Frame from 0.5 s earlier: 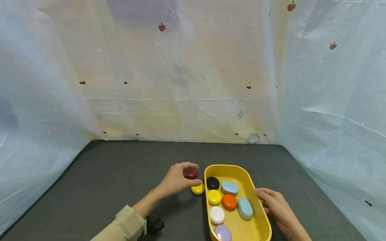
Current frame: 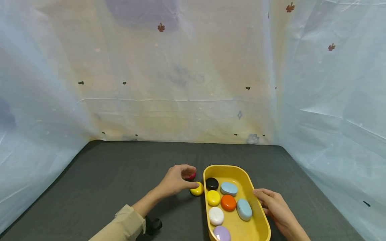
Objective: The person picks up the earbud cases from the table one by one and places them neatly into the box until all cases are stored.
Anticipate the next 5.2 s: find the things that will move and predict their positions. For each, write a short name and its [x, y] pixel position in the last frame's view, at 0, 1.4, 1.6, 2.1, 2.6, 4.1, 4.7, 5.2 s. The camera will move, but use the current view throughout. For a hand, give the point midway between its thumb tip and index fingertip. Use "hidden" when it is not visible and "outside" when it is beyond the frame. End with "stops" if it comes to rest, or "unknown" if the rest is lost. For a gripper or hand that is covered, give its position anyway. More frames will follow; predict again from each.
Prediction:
yellow round earbud case: [197, 189] [197, 190] [197, 190] [197, 191] [195, 189] [192, 175] [208, 178] [223, 197]
left hand: [196, 178] [198, 188] [198, 190] [198, 190] [196, 189] [193, 174] [209, 178] [226, 197]

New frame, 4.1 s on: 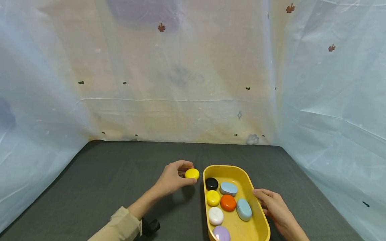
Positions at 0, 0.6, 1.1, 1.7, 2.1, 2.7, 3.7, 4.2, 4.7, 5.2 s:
yellow round earbud case: [192, 175] [208, 178] [223, 197] [229, 208] [234, 224] stops
left hand: [193, 174] [209, 178] [225, 197] [232, 205] [221, 189] [190, 167] [192, 168] [190, 170] [190, 175] [191, 177]

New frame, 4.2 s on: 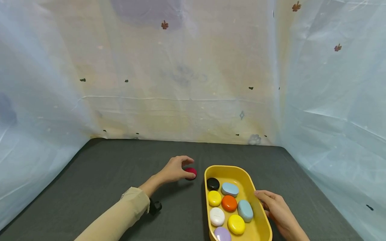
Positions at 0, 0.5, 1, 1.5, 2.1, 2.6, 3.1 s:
magenta round earbud case: [191, 173] [193, 175] [193, 176] [193, 177] [192, 161] [212, 171] [239, 206]
left hand: [192, 169] [192, 175] [192, 177] [192, 177] [191, 161] [211, 172] [238, 207]

